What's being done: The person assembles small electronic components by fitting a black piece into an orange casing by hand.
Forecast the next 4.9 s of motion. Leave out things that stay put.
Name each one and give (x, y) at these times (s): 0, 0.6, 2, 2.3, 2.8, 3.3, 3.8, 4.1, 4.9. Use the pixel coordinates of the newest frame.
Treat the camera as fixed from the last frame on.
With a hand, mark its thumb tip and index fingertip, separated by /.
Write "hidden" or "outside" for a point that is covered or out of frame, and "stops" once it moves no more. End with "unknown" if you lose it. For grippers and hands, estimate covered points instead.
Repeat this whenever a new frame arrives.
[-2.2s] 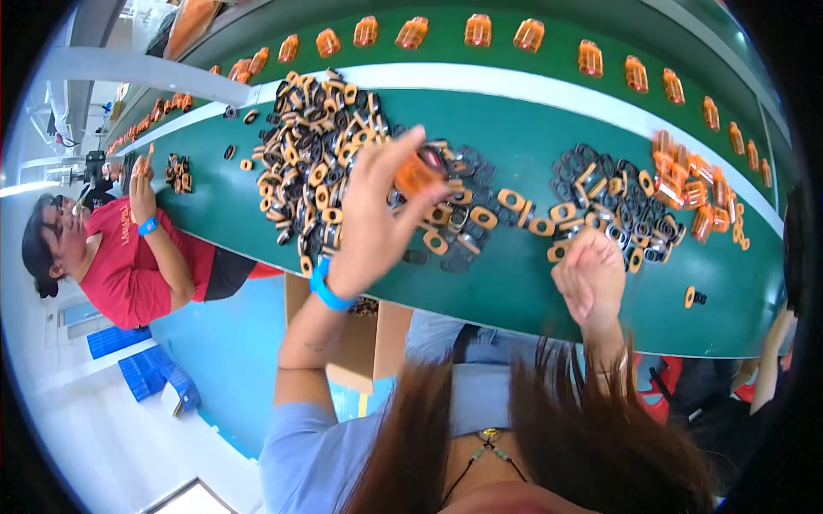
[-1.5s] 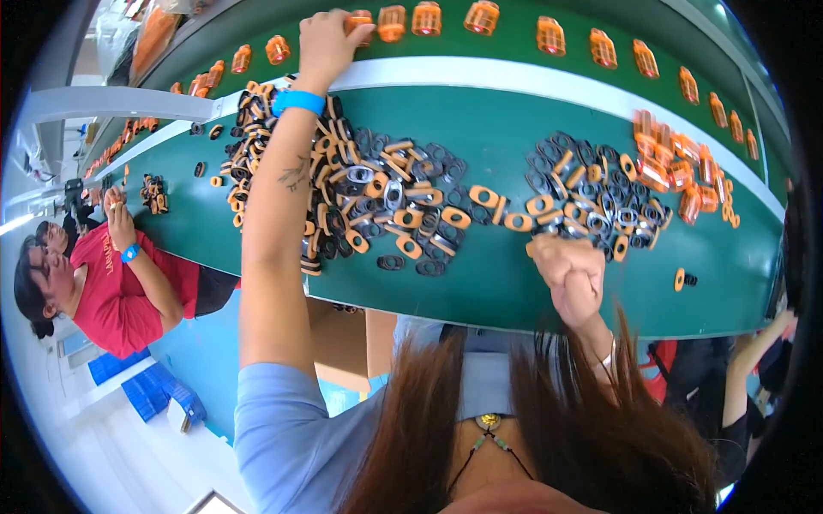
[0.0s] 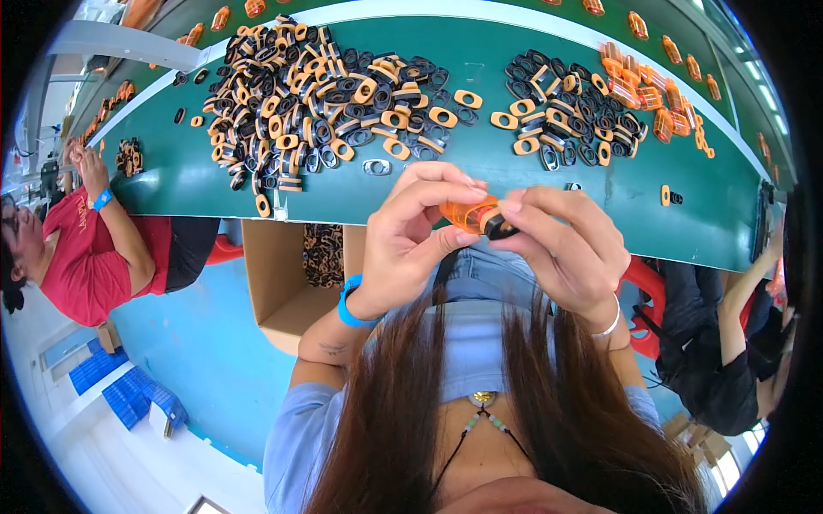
orange translucent casing: (468, 213) (478, 228) (503, 262) (497, 260) (511, 265) (498, 250) (491, 248) (482, 242) (528, 285)
black oval cap piece: (498, 226) (506, 241) (522, 241) (519, 256) (527, 257) (514, 246) (511, 239) (510, 221) (536, 281)
left hand: (479, 238)/(481, 196) (488, 245)/(495, 210) (496, 259)/(522, 214) (503, 259)/(523, 233) (508, 259)/(532, 238) (495, 255)/(520, 235) (502, 252)/(517, 227) (514, 257)/(495, 200) (526, 311)/(521, 262)
right hand: (499, 242)/(509, 209) (502, 256)/(515, 228) (528, 261)/(515, 220) (532, 265)/(514, 239) (542, 262)/(518, 234) (526, 257)/(505, 222) (522, 251)/(506, 221) (538, 235)/(508, 222) (505, 206)/(444, 215)

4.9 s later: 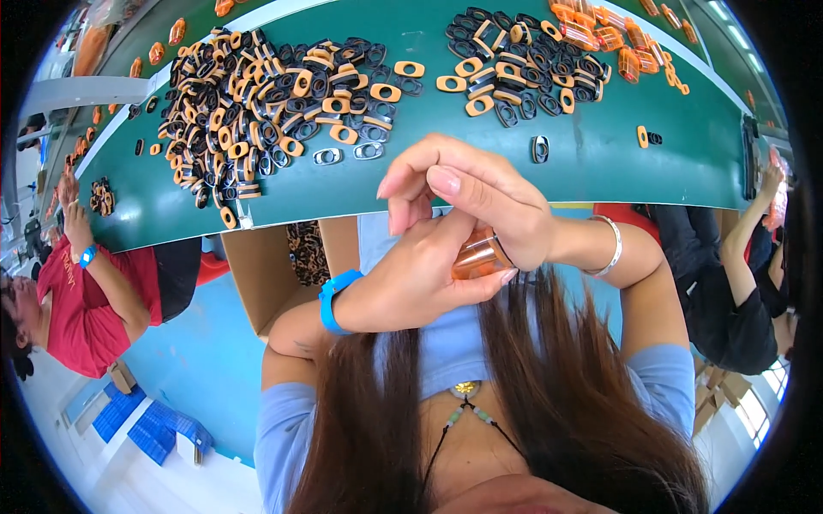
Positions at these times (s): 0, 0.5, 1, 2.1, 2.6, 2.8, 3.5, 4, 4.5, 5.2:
orange translucent casing: (478, 256) (486, 250) (422, 215) hidden hidden hidden hidden hidden hidden hidden
orange translucent casing: hidden hidden hidden (380, 218) (379, 191) (403, 191) (424, 197) (443, 200) (448, 223) (422, 195)
black oval cap piece: (505, 248) (475, 216) (439, 181) hidden hidden hidden hidden hidden hidden hidden
black oval cap piece: hidden hidden hidden (468, 167) (468, 161) (489, 174) (440, 208) (453, 208) (460, 233) (446, 181)
left hand: (504, 281)/(490, 229) (507, 278)/(497, 224) (406, 204)/(470, 191) (328, 239)/(410, 182) (407, 226)/(357, 167) (431, 205)/(397, 165) (431, 192)/(428, 167) (438, 193)/(436, 167) (430, 206)/(446, 188) (456, 207)/(458, 182)
right hand: (446, 171)/(388, 193) (454, 174)/(407, 189) (491, 103)/(427, 108) (477, 177)/(459, 153) (484, 170)/(467, 150) (487, 185)/(473, 151) (457, 215)/(434, 189) (470, 213)/(456, 197) (481, 228)/(463, 208) (476, 156)/(442, 134)

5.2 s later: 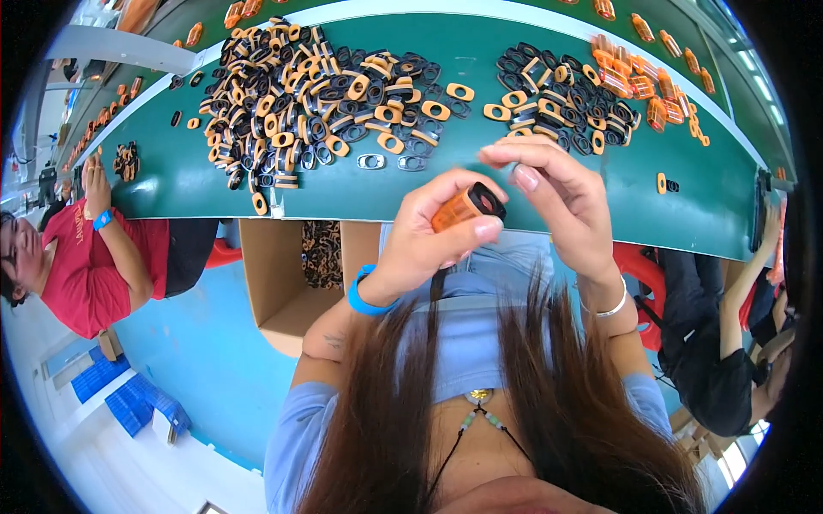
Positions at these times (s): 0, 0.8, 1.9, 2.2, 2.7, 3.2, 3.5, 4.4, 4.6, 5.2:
orange translucent casing: (459, 211) (476, 155) outside stops
orange translucent casing: hidden outside outside (399, 117) (450, 174) (468, 184) (473, 190) (490, 213) (496, 222) (484, 218)
black oval cap piece: (486, 200) (488, 141) hidden hidden hidden hidden hidden hidden hidden hidden
black oval cap piece: hidden hidden hidden hidden (513, 180) (510, 197) (507, 202) (518, 219) (518, 229) (495, 189)
left hand: (493, 225)/(496, 203) (498, 170)/(487, 151) outside (411, 139)/(391, 96) (460, 204)/(444, 157) (479, 211)/(471, 163) (488, 213)/(482, 169) (496, 230)/(493, 190) (494, 231)/(495, 195) (483, 211)/(490, 171)
right hand: (517, 181)/(489, 157) (509, 117)/(454, 102) (512, 89)/(518, 76) (517, 109)/(521, 97) (518, 193)/(514, 170) (509, 213)/(512, 178) (512, 214)/(508, 182) (520, 233)/(519, 203) (525, 240)/(528, 213) (523, 216)/(511, 189)

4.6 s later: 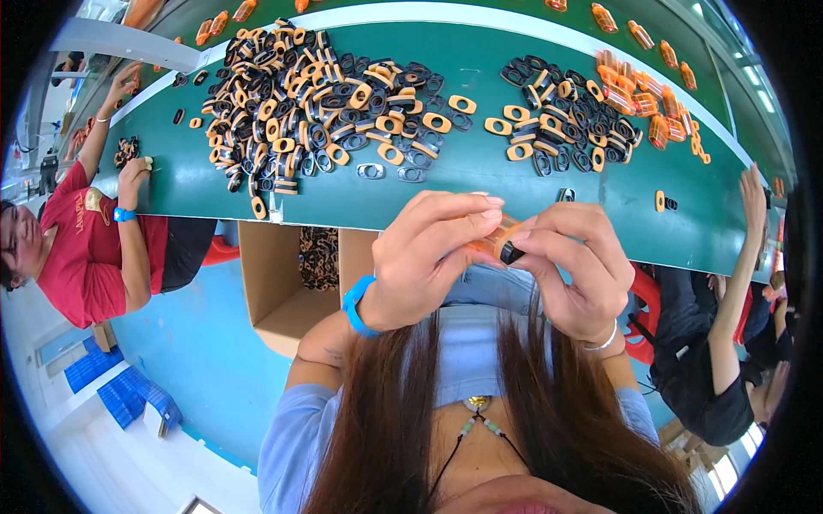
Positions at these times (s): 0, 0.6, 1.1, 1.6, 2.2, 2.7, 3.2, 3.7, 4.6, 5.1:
orange translucent casing: (491, 242) (480, 238) (474, 258) (476, 262) (471, 223) (453, 261) (448, 274) (464, 306) (466, 282) (393, 184)
black oval cap piece: (513, 249) (492, 207) (499, 223) (502, 225) (500, 212) (485, 250) (479, 262) hidden hidden (409, 159)
left hand: (490, 248)/(491, 214) (479, 229)/(488, 189) (476, 216)/(504, 206) (479, 218)/(505, 210) (491, 232)/(495, 188) (494, 272)/(479, 243) (480, 287)/(485, 268) (493, 325)/(483, 305) (488, 289)/(495, 261) (428, 189)/(405, 150)
right hand: (519, 259)/(524, 235) (519, 234)/(508, 209) (534, 232)/(520, 219) (536, 241)/(523, 220) (530, 208)/(480, 156) (495, 264)/(463, 189) (489, 284)/(462, 207) (497, 321)/(462, 294) (491, 294)/(457, 271) (541, 221)/(512, 212)

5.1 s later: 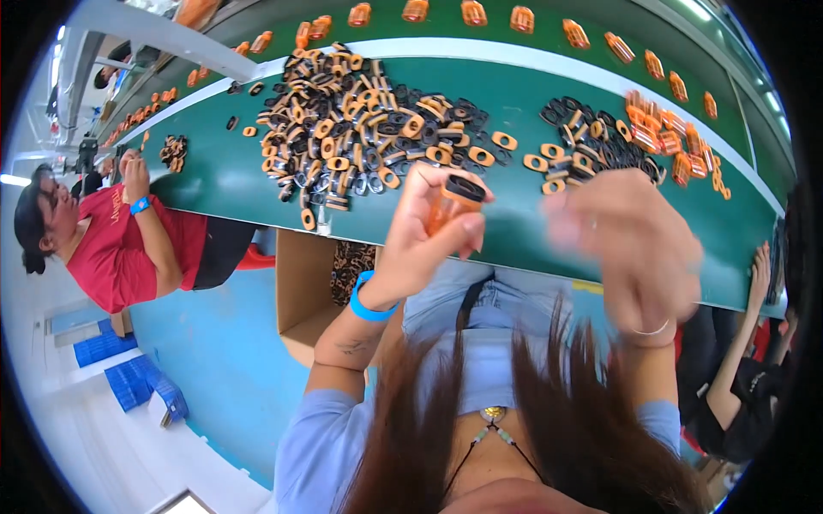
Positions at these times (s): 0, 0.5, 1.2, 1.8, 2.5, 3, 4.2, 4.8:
orange translucent casing: (453, 211) (445, 212) (482, 235) (502, 275) (502, 259) (496, 241) (485, 215) (579, 205)
black oval cap piece: (464, 189) (464, 194) (520, 238) (520, 272) (523, 257) (517, 214) (514, 202) (619, 187)
left hand: (479, 218)/(460, 181) (491, 223)/(474, 174) (496, 247)/(520, 227) (511, 284)/(522, 249) (522, 278)/(532, 243) (483, 197)/(508, 191) (488, 221)/(479, 177) (577, 194)/(571, 153)
right hand: (579, 252)/(558, 243) (505, 508)/(510, 483) (521, 263)/(528, 206) (518, 278)/(478, 221) (529, 258)/(482, 249) (493, 250)/(494, 183) (517, 220)/(511, 166) (629, 184)/(598, 175)

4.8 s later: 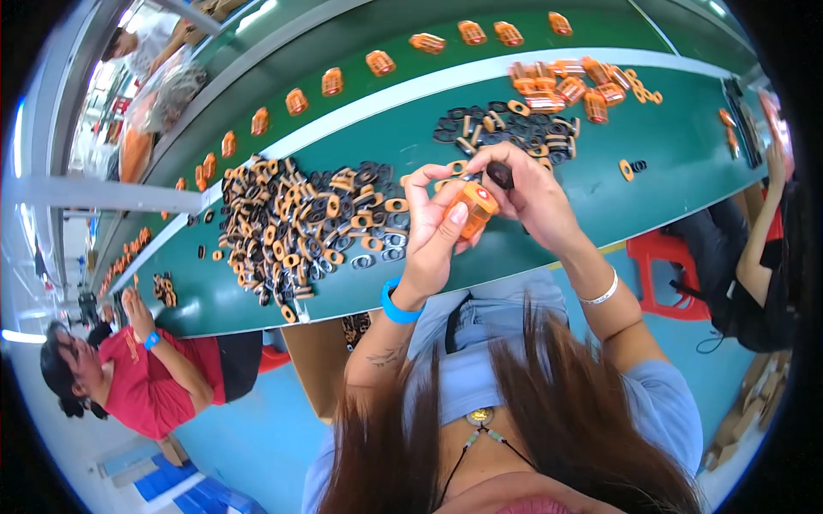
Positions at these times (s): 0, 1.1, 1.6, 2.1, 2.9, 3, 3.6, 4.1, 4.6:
orange translucent casing: (472, 211) (593, 201) (591, 192) (584, 202) (574, 193) (568, 196) (580, 192) (567, 181) (566, 206)
black oval cap piece: (499, 175) (632, 203) (642, 194) (627, 190) (619, 191) (627, 188) (626, 190) (623, 183) (615, 201)
left hand: (462, 204)/(446, 170) (601, 183)/(605, 177) (597, 174)/(598, 165) (588, 183)/(593, 172) (574, 172)/(578, 162) (574, 175)/(577, 160) (584, 186)/(576, 143) (569, 170)/(559, 136) (571, 188)/(563, 160)
right hand: (504, 167)/(477, 175) (613, 214)/(613, 197) (618, 202)/(613, 178) (609, 211)/(599, 194) (599, 198)/(593, 180) (600, 196)/(594, 174) (597, 209)/(594, 181) (592, 190)/(588, 166) (587, 220)/(591, 195)

